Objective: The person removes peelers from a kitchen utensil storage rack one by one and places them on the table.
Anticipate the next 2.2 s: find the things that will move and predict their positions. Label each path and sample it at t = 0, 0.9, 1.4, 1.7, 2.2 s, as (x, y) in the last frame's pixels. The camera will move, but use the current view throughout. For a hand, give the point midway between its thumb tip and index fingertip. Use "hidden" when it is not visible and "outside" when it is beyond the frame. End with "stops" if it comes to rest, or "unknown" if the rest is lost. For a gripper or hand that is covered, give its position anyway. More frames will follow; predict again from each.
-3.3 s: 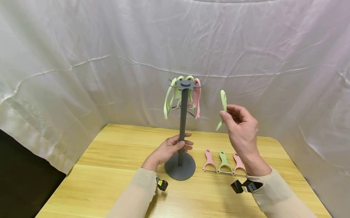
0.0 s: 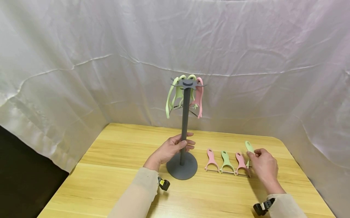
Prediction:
green peeler: (251, 153) (256, 162) stops
right hand: (253, 152) (258, 160) (259, 163) stops

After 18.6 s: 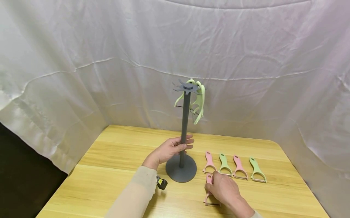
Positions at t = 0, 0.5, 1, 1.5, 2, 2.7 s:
right hand: (212, 185) (212, 180) (212, 166) (212, 140) (211, 123) (204, 108)

